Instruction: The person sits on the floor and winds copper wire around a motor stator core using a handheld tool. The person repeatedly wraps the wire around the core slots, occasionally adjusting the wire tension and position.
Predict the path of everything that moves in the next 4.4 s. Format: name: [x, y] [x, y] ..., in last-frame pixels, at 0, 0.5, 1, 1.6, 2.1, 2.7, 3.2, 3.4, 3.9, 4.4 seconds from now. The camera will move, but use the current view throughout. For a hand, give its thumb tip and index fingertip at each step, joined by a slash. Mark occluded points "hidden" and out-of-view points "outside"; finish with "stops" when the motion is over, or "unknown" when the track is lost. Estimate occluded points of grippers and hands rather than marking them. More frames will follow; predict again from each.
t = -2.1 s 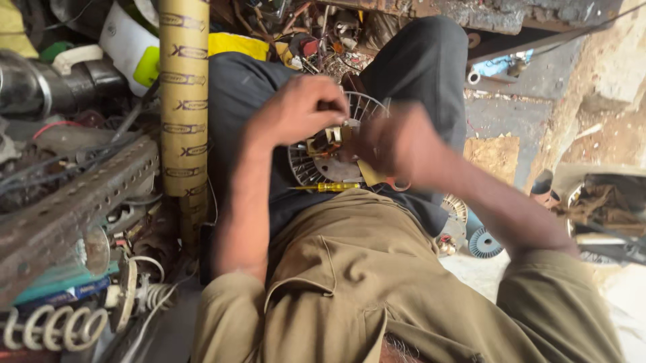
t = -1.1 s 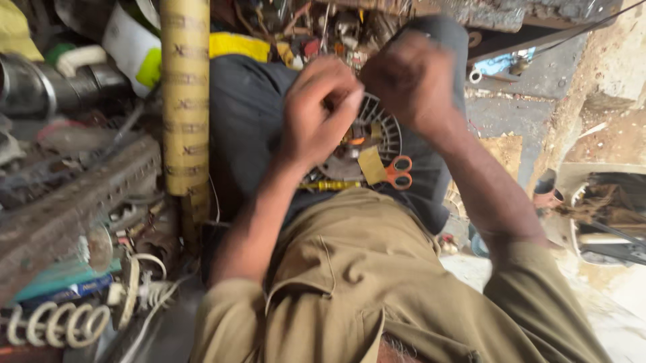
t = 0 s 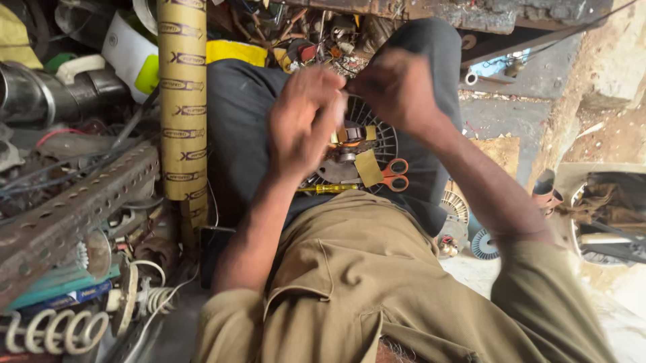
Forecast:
motor stator core with metal shaft: [350, 138] [358, 128] [359, 127] [360, 133] [347, 127] [343, 128] [340, 131] [342, 130] [349, 126] [335, 136]
thin copper wire: hidden hidden [414, 74] [422, 60] [398, 65] [370, 70] [398, 43] [410, 31] [370, 73] hidden
left hand: [336, 99]/[334, 96] [348, 151]/[351, 136] [333, 138]/[328, 132] [333, 141]/[333, 136] [341, 88]/[347, 84] [343, 94]/[347, 90] [349, 119]/[347, 110] [349, 147]/[349, 134] [339, 107]/[338, 103] [341, 109]/[335, 102]
right hand: [363, 85]/[366, 79] [376, 103]/[377, 94] [384, 139]/[380, 131] [396, 128]/[397, 120] [389, 171]/[385, 168] [381, 172]/[376, 169] [367, 154]/[382, 151] [387, 116]/[391, 111] [385, 170]/[369, 163] [356, 149]/[356, 146]

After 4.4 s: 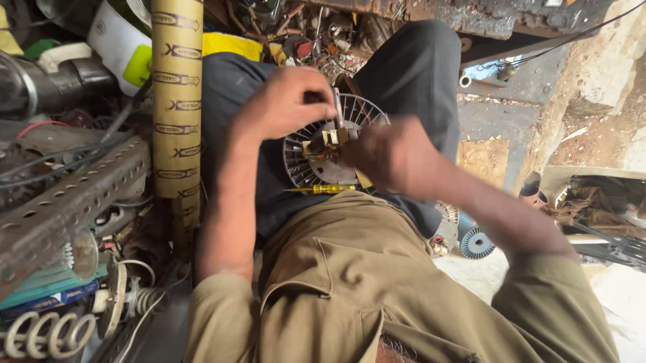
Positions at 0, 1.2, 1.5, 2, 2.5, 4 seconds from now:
motor stator core with metal shaft: [335, 139] [339, 134] [343, 130] [353, 131] hidden [333, 135]
left hand: [342, 112]/[336, 105] [366, 143]/[368, 139] [368, 130]/[367, 127] [352, 123]/[347, 116] [346, 154]/[350, 148] [356, 115]/[353, 104]
right hand: [356, 153]/[356, 150] [415, 99]/[429, 86] [431, 100]/[447, 86] [373, 52]/[382, 49] [389, 111]/[393, 102] [365, 131]/[368, 128]

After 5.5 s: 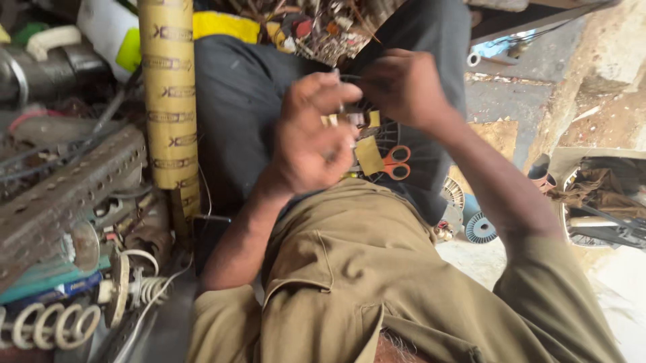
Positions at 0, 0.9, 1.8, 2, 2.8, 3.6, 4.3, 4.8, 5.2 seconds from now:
motor stator core with metal shaft: [350, 120] [342, 126] [350, 125] [339, 126] hidden [345, 127] [329, 125] [340, 126] [347, 125]
thin copper wire: [366, 27] hidden hidden hidden hidden hidden hidden hidden [494, 12]
left hand: [346, 139]/[346, 139] [344, 81]/[343, 77] [350, 71]/[343, 74] [348, 104]/[349, 99] [345, 147]/[346, 137] [365, 81]/[347, 78] [361, 107]/[356, 95] [361, 87]/[343, 85] [368, 129]/[362, 118]
right hand: [368, 90]/[370, 81] [374, 160]/[379, 153] [374, 69]/[380, 62] [367, 151]/[370, 152] [380, 106]/[383, 98] [366, 84]/[366, 81] [362, 134]/[371, 124] [356, 72]/[360, 68] [432, 76]/[449, 62]

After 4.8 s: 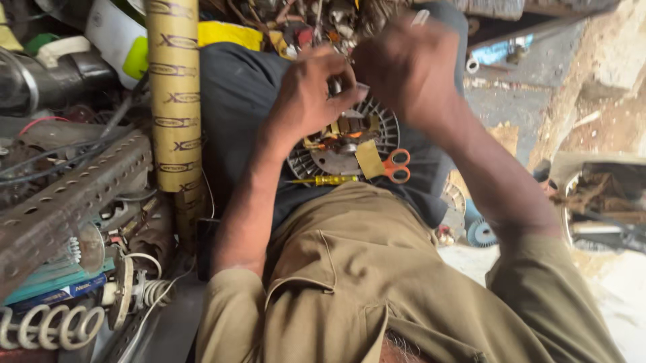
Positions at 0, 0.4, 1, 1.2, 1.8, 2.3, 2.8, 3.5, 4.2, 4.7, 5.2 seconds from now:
motor stator core with metal shaft: [344, 128] [351, 127] [349, 120] [348, 127] [355, 123] [336, 130] [349, 126] [337, 130] [350, 127] [361, 123] [344, 130]
thin copper wire: hidden [496, 16] [436, 29] [422, 32] [362, 76] hidden hidden [384, 64] hidden hidden [394, 48]
left hand: [365, 90]/[347, 88] [372, 130]/[366, 120] [366, 144]/[373, 141] [355, 165]/[361, 154] [355, 96]/[354, 90] [367, 100]/[360, 94] [369, 80]/[355, 75] [357, 95]/[353, 89] [374, 128]/[374, 124] [373, 151]/[368, 148] [370, 93]/[365, 84]
right hand: [360, 75]/[364, 71] [435, 78]/[452, 65] [431, 90]/[447, 78] [397, 92]/[407, 86] [388, 176]/[381, 168] [373, 143]/[383, 131] [374, 89]/[375, 78] [367, 112]/[370, 108] [420, 88]/[440, 73] [421, 91]/[438, 78] [362, 107]/[372, 104]

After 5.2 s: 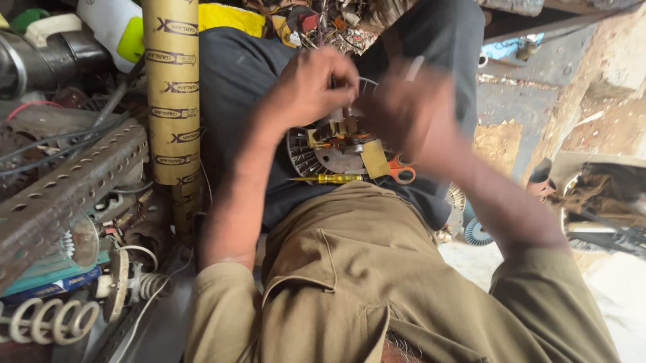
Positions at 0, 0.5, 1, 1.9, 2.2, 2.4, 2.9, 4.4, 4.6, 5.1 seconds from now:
motor stator core with metal shaft: [340, 129] [351, 125] [355, 118] [334, 126] [350, 122] [346, 123] [355, 124] [337, 126] [352, 127] [345, 128]
left hand: [367, 91]/[362, 82] [351, 97]/[348, 91] [350, 134]/[352, 131] [361, 89]/[358, 80] [346, 140]/[348, 137] [371, 76]/[355, 69] [352, 112]/[351, 105] [363, 90]/[355, 81] [350, 139]/[352, 128] [356, 93]/[359, 88]
right hand: [359, 105]/[369, 103] [363, 74]/[369, 71] [381, 95]/[386, 87] [352, 139]/[368, 140] [378, 96]/[383, 89] [365, 69]/[381, 57] [370, 66]/[372, 61] [364, 105]/[377, 110] [389, 145]/[380, 136] [373, 168]/[374, 165]

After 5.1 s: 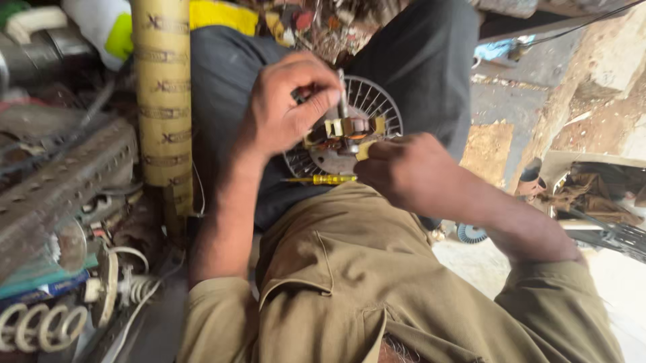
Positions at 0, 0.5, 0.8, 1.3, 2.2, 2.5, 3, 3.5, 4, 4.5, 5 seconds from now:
motor stator core with metal shaft: [345, 128] [334, 128] [360, 126] [358, 125] [368, 116] [361, 124] [384, 140] [360, 114] [355, 120] [348, 122] [358, 124]
thin copper wire: hidden hidden [425, 22] hidden hidden hidden hidden hidden [387, 62] hidden hidden
left hand: [356, 91]/[360, 86] [359, 96]/[355, 86] [353, 153]/[353, 145] [353, 137]/[349, 125] [362, 126]/[362, 118] [349, 135]/[348, 127] [375, 142]/[376, 126] [366, 119]/[371, 112] [365, 92]/[369, 86] [385, 80]/[372, 74] [370, 81]/[357, 80]
right hand: [373, 167]/[374, 165] [363, 129]/[367, 115] [384, 96]/[390, 87] [374, 140]/[388, 125] [376, 124]/[376, 109] [376, 130]/[368, 113] [390, 108]/[377, 113] [397, 129]/[392, 119] [375, 153]/[385, 147] [368, 112]/[382, 97] [383, 60]/[389, 57]

